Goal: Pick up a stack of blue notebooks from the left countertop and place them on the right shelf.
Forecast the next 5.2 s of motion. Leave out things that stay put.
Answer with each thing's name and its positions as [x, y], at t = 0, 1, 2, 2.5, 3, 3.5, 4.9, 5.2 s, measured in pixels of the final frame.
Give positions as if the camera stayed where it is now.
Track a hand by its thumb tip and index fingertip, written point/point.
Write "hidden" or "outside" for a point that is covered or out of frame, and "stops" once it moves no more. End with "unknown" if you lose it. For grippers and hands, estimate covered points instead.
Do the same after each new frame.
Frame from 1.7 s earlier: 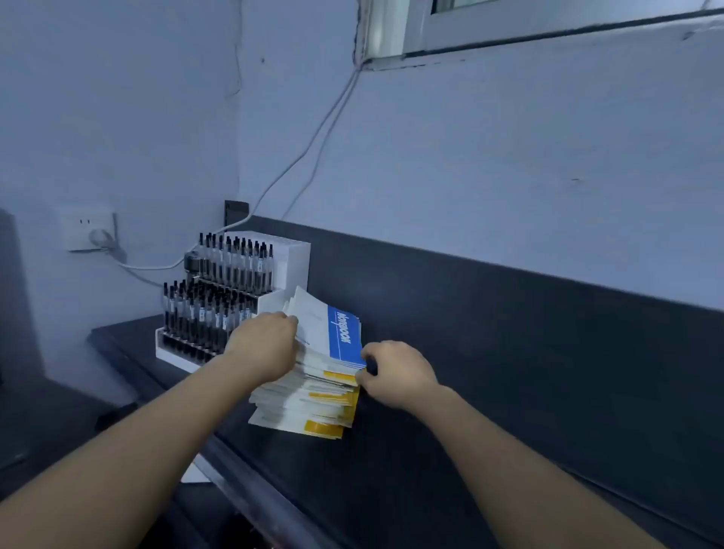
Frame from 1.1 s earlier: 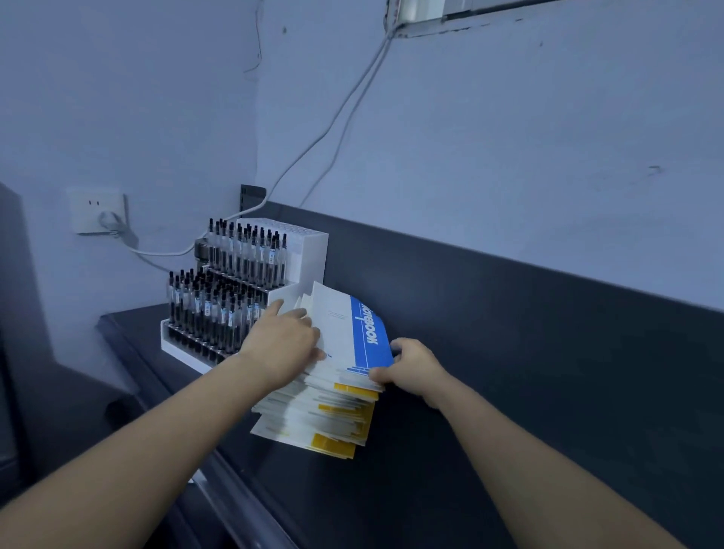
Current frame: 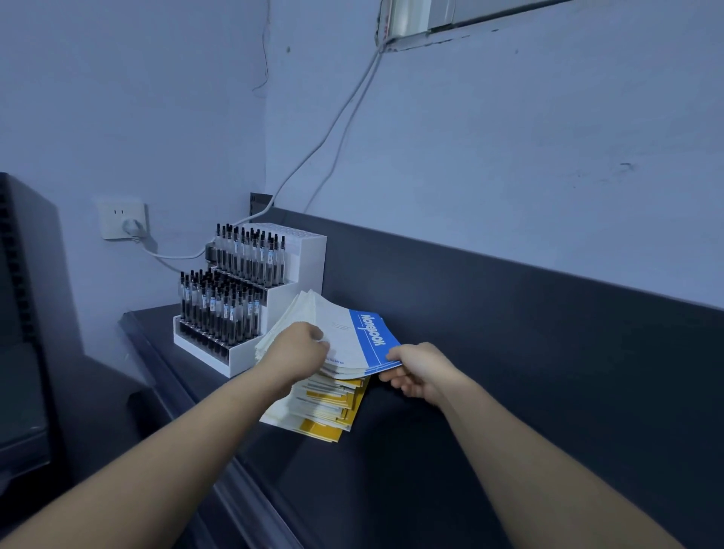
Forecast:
stack of blue notebooks: [351, 340] [376, 370] outside hidden hidden hidden hidden hidden
left hand: [324, 339]/[319, 332] [337, 374]/[327, 375] outside unknown
right hand: [390, 358]/[386, 363] [421, 392]/[413, 390] outside unknown

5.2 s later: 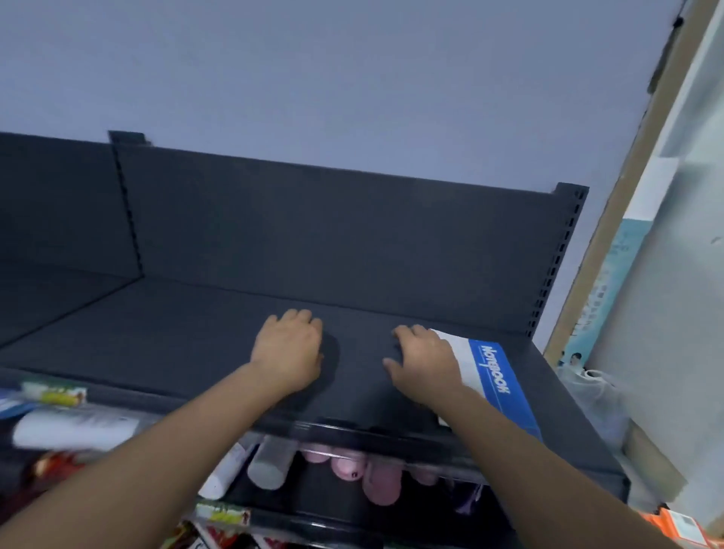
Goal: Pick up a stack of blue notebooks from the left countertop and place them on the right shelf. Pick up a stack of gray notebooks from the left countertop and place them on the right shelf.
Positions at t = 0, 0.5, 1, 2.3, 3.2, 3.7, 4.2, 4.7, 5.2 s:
left hand: [326, 343]/[317, 321] [94, 337]/[89, 305] outside outside outside outside outside outside outside
right hand: [384, 353]/[395, 330] [180, 333]/[190, 299] outside outside outside outside outside outside outside

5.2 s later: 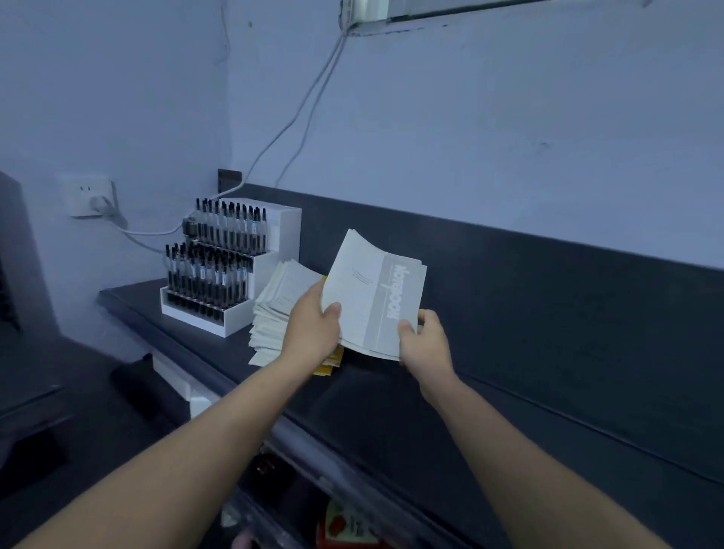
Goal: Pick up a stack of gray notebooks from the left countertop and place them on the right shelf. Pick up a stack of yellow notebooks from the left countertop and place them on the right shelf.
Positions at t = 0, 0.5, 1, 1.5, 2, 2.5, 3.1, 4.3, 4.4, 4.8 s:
stack of gray notebooks: [373, 295] [491, 383] outside hidden hidden hidden hidden hidden hidden hidden
left hand: [331, 300]/[340, 282] [424, 382]/[436, 359] outside outside unknown
right hand: [405, 320]/[404, 314] [542, 412]/[535, 396] outside unknown

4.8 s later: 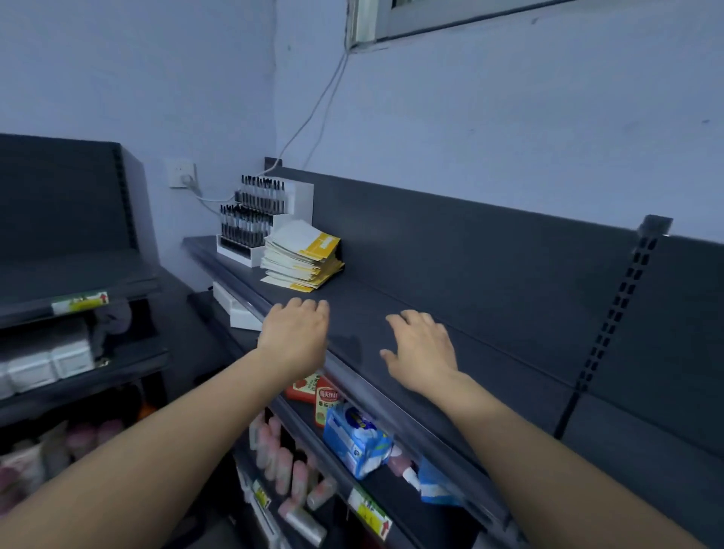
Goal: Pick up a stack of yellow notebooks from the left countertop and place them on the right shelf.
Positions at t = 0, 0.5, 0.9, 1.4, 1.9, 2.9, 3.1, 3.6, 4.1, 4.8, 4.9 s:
stack of yellow notebooks: [304, 239] [304, 239] [301, 234] [296, 234] [291, 233] [303, 253] [310, 259] [355, 300] [540, 404] outside outside
left hand: [323, 329]/[324, 297] [295, 269]/[291, 258] [286, 242]/[280, 237] [285, 226]/[276, 225] [272, 230]/[264, 228] [280, 259]/[281, 253] [289, 270]/[291, 259] [335, 316]/[336, 296] [492, 418]/[491, 382] outside outside
right hand: [380, 345]/[388, 316] [328, 282]/[335, 264] [306, 262]/[316, 250] [292, 254]/[291, 240] [295, 251]/[296, 241] [317, 261]/[323, 250] [327, 273]/[330, 249] [384, 317]/[391, 295] [599, 439]/[617, 413] outside outside

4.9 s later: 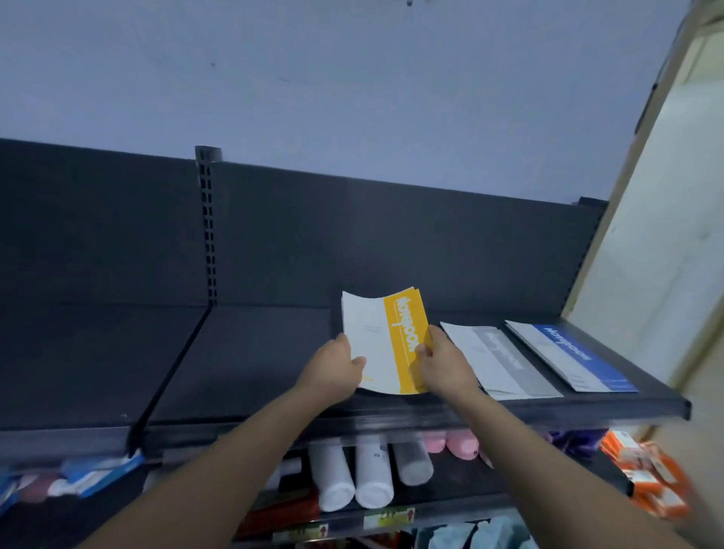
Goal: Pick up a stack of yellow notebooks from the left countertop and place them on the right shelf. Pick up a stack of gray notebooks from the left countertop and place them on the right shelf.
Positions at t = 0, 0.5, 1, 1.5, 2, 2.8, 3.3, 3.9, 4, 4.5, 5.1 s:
stack of yellow notebooks: [385, 342] [416, 360] [415, 366] [423, 366] stops
left hand: [358, 351]/[347, 346] [401, 367]/[386, 365] [393, 368]/[370, 369] [190, 366]/[175, 340] outside outside outside outside outside outside outside
right hand: [423, 342]/[421, 340] [450, 355]/[457, 354] [440, 359]/[438, 347] [258, 357]/[258, 323] outside outside outside outside outside outside outside

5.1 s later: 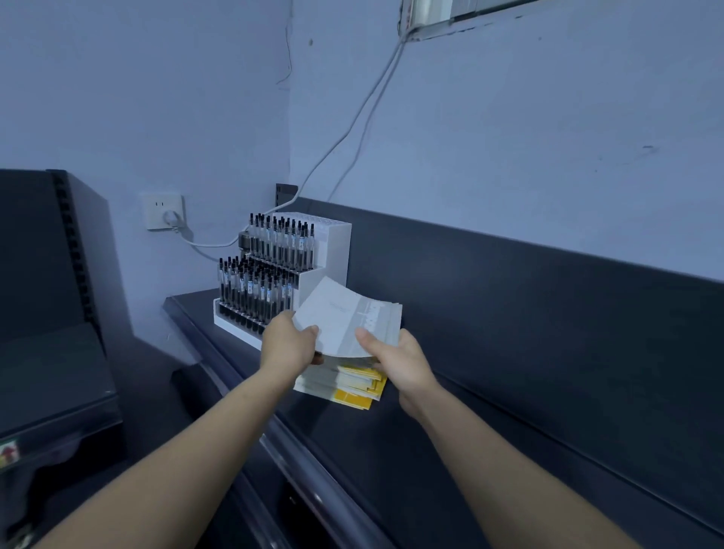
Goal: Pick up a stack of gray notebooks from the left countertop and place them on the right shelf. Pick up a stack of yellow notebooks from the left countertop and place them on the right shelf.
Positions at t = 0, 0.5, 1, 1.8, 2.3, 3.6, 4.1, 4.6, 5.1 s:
stack of gray notebooks: [346, 320] [408, 350] [538, 452] outside outside outside outside hidden hidden
left hand: [310, 321]/[310, 319] [360, 377]/[366, 364] [491, 538]/[484, 498] unknown
right hand: [357, 332]/[363, 325] [451, 385]/[461, 354] outside/[688, 546] unknown

